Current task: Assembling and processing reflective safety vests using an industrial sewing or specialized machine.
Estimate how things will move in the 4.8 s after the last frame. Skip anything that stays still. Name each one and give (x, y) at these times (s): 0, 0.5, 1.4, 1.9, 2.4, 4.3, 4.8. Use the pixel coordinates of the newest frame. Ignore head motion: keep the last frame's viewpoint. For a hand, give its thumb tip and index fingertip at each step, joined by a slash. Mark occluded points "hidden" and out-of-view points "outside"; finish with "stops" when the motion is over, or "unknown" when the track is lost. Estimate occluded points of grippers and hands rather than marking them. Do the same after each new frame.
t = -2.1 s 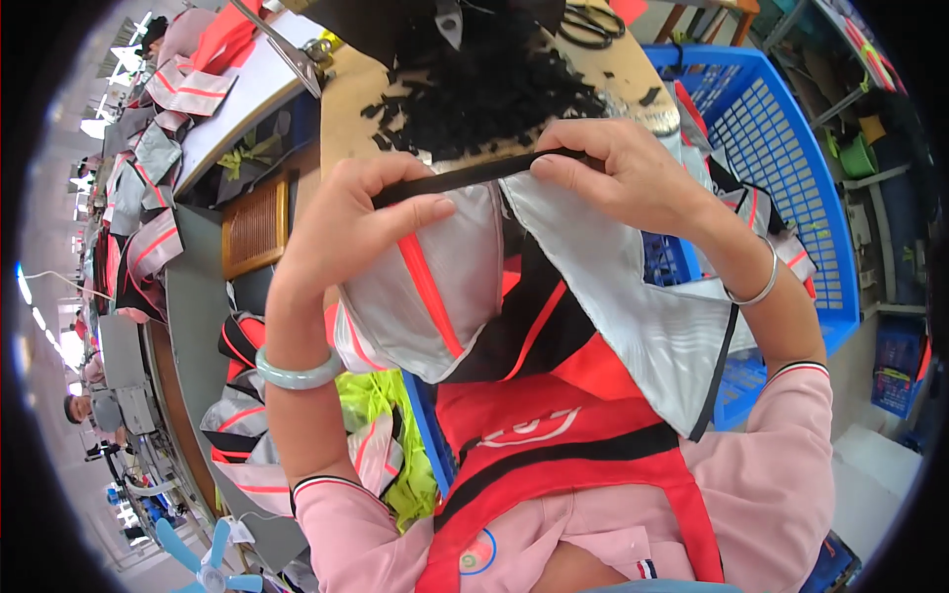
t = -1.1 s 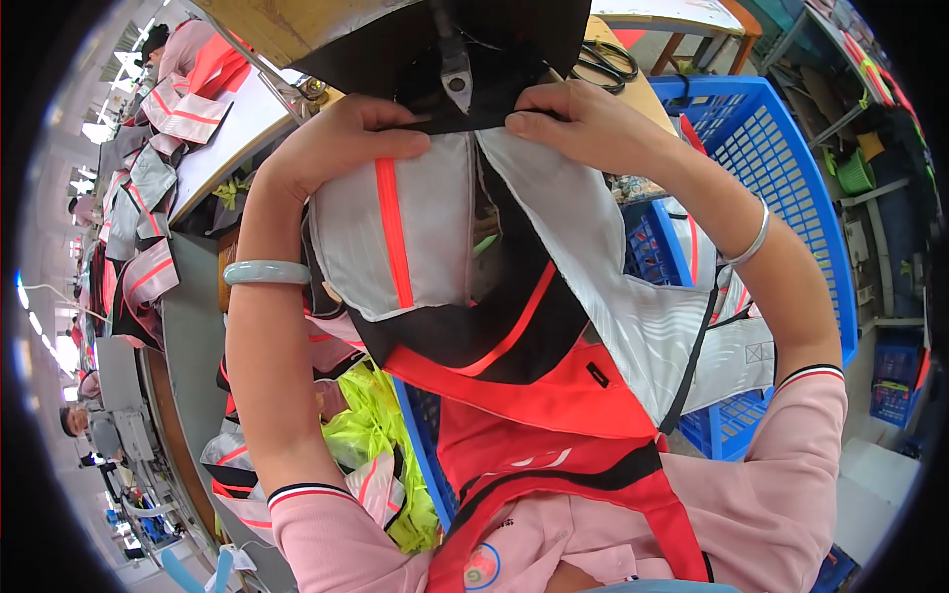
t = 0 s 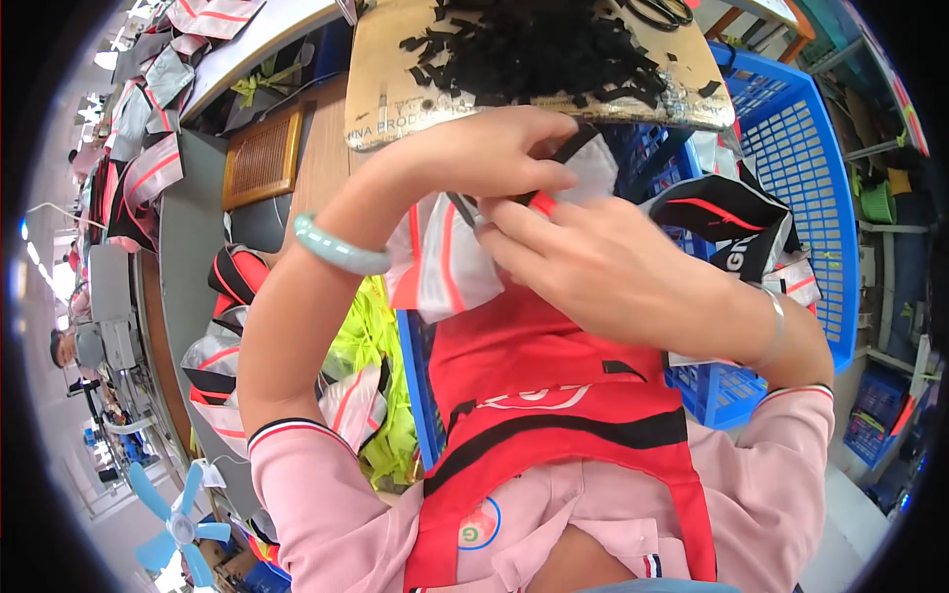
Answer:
grey, red and black reflective vest panel: (623, 215) (661, 269) (646, 207) (644, 196) (638, 201) (781, 235) (785, 225)
grey, red and black reflective vest panel: (442, 259) (490, 276) (450, 168) (446, 154) (450, 153) (548, 234) (563, 251)
left hand: (569, 183)/(542, 168) (521, 225)/(504, 203) (489, 26)/(481, 30) (485, 12)/(471, 15) (482, 9)/(472, 12) (534, 188)/(513, 187) (529, 218)/(539, 190)
right hand: (546, 265)/(535, 244) (594, 200)/(604, 190) (567, 21)/(579, 29) (563, 3)/(580, 9) outside/(575, 4) (814, 194)/(810, 174) (569, 208)/(569, 189)

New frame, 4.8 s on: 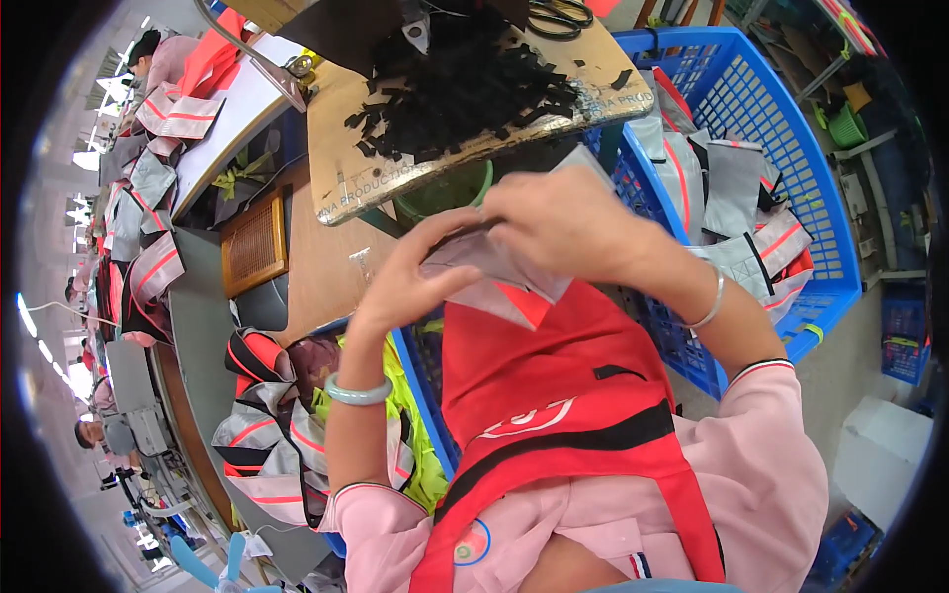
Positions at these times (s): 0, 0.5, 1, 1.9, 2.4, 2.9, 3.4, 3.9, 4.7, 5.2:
grey, red and black reflective vest panel: (504, 270) (431, 269) (414, 214) (480, 228) (526, 269) (461, 223) (458, 206) (451, 202) (487, 276) (522, 270)
left hand: (471, 249)/(476, 222) (422, 150)/(416, 140) (405, 102)/(405, 102) (493, 199)/(475, 200) (449, 221)/(442, 195) (396, 129)/(393, 124) (389, 98)/(396, 98) (386, 82)/(387, 84) (358, 226)/(364, 219) (449, 217)/(450, 206)
right hand: (503, 231)/(499, 214) (500, 142)/(504, 121) (460, 83)/(470, 78) (467, 288)/(448, 266) (511, 176)/(512, 162) (477, 96)/(485, 94) (455, 67)/(463, 67) (453, 57)/(463, 58) (626, 125)/(617, 120) (634, 167)/(628, 149)

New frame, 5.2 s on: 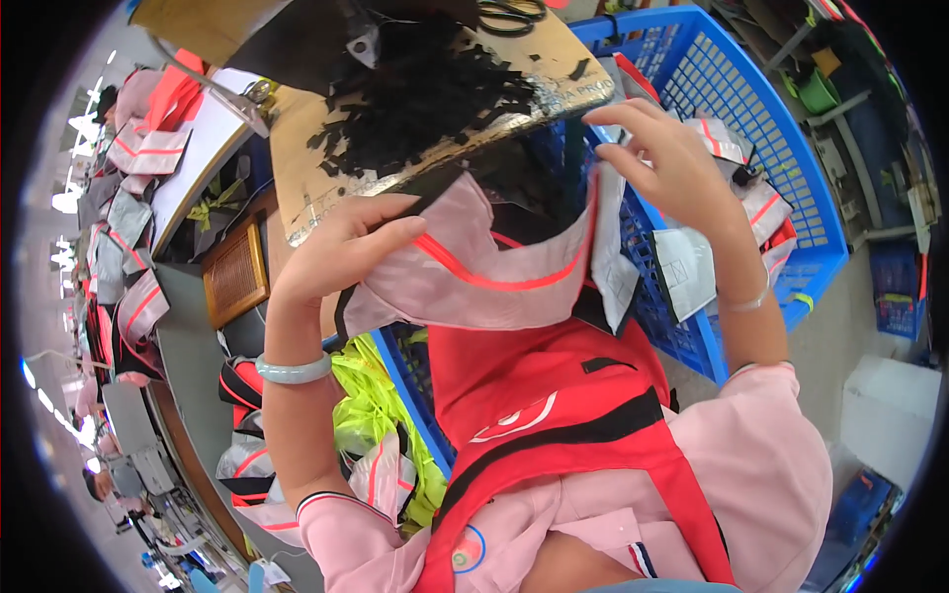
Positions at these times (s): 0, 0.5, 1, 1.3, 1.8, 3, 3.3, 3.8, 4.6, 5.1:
grey, red and black reflective vest panel: (497, 274) (470, 281) (459, 219) (431, 200) (426, 175) (500, 289) (534, 283) (509, 213) (473, 163) (630, 246)
left hand: (418, 228)/(419, 217) (438, 242)/(440, 220) (396, 186)/(398, 159) (363, 149)/(369, 136) (357, 121)/(360, 105) (443, 181)/(448, 171) (444, 228)/(446, 216) (397, 127)/(405, 134) (361, 74)/(367, 85) (366, 254)/(365, 249)
right hand: (602, 158)/(595, 140) (448, 251)/(435, 193) (476, 164)/(487, 129) (440, 120)/(454, 100) (415, 90)/(435, 70) (452, 229)/(389, 128) (485, 226)/(481, 187) (463, 117)/(475, 116) (421, 59)/(440, 66) (777, 94)/(764, 78)

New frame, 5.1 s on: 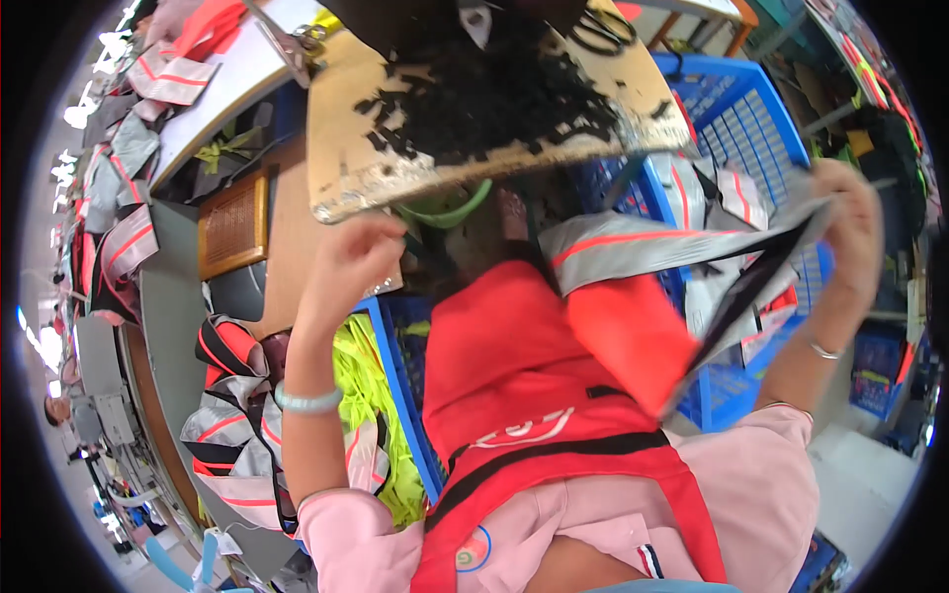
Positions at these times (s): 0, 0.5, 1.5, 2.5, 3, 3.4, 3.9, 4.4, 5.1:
grey, red and black reflective vest panel: (667, 289) (756, 235) (751, 222) (731, 220) stops
grey, red and black reflective vest panel: (363, 460) (363, 460) (369, 490) (229, 539) (266, 578) (474, 397) (523, 433) (483, 325) (459, 249)
left hand: (393, 246)/(391, 239) (364, 458)/(350, 449) (330, 514)/(308, 515) (142, 558)/(146, 555) outside (341, 532)/(327, 511) (574, 397)/(568, 310) (479, 194)/(480, 186) (461, 97)/(452, 86)
right hand: (839, 187)/(829, 167) (903, 232)/(920, 232) (811, 175)/(818, 179) (636, 217)/(626, 205) (399, 330)/(372, 290) (654, 256)/(623, 231) (541, 369)/(509, 356) (545, 169)/(522, 154) (492, 78)/(492, 83)

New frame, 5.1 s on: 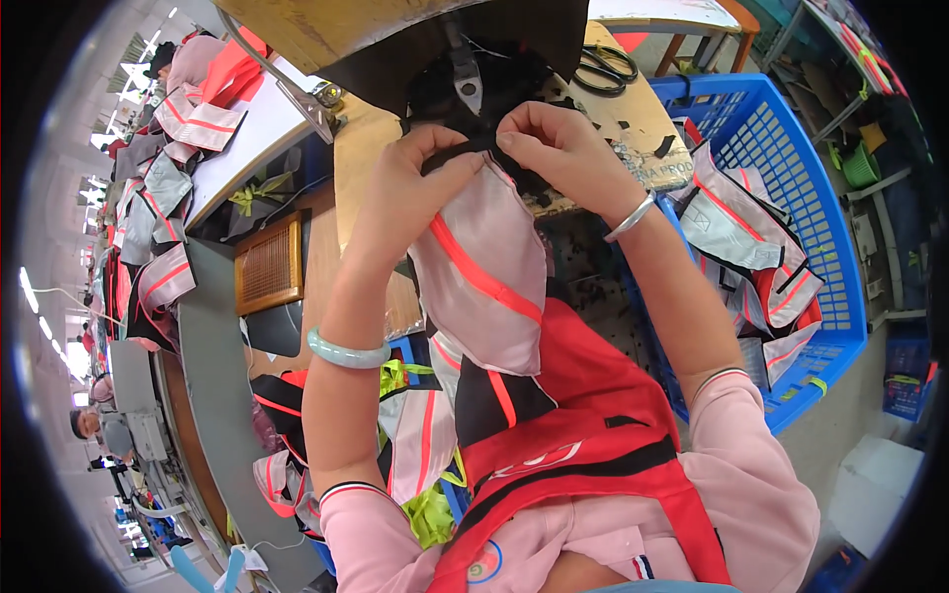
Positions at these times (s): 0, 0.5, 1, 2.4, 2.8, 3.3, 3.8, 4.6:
grey, red and black reflective vest panel: (482, 296) (478, 281) (489, 291) (479, 370) (480, 315) (469, 271) (462, 270) (449, 348)
left hand: (474, 163)/(466, 150) (466, 134)/(463, 123) (465, 153)/(462, 145) (482, 268)/(481, 242) (473, 200)/(469, 187) (456, 160)/(457, 145) (458, 148)/(451, 142) (608, 244)/(593, 248)
right hand: (501, 143)/(502, 146) (496, 113)/(491, 121) (550, 117)/(554, 119) (541, 247)/(543, 225) (539, 176)/(539, 158) (507, 135)/(512, 129) (505, 126)/(508, 120) (549, 317)/(538, 295)

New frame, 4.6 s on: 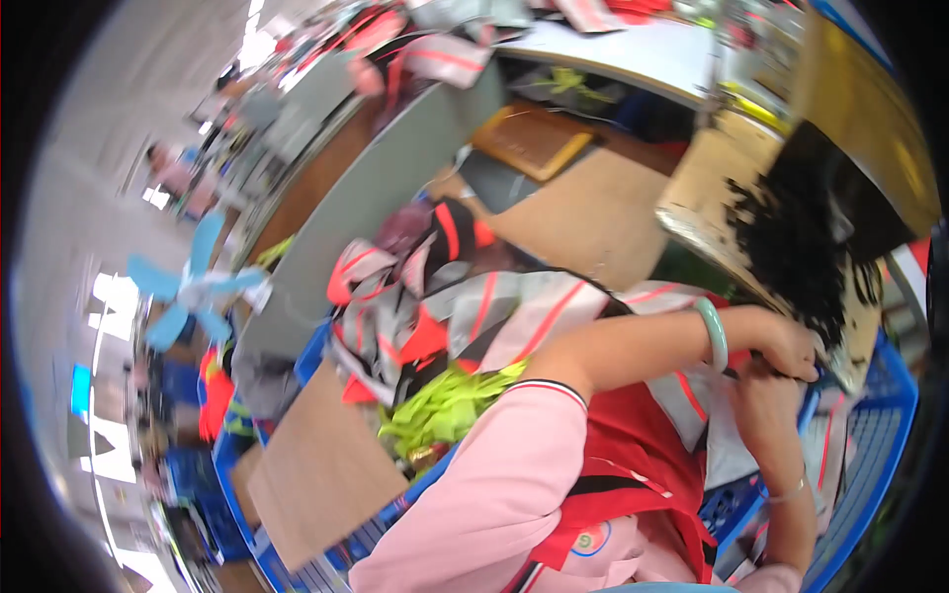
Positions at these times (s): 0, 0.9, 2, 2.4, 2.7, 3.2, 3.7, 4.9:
grey, red and black reflective vest panel: (652, 334) (734, 388) (752, 323) (759, 319) (754, 316) (727, 339) (749, 427) (751, 370)
left hand: (803, 375)/(786, 369) (768, 322)/(762, 298) (788, 220)/(780, 213) (788, 215)/(785, 212) (779, 205)/(776, 195) (764, 292)/(759, 280) (703, 375)/(714, 370) (781, 299)/(782, 286)
right hand: (732, 381)/(741, 362) (808, 349)/(811, 340) (827, 258)/(821, 261) (831, 254)/(825, 255) (833, 247)/(826, 249) (766, 383)/(780, 350) (697, 401)/(724, 379) (801, 345)/(807, 335)

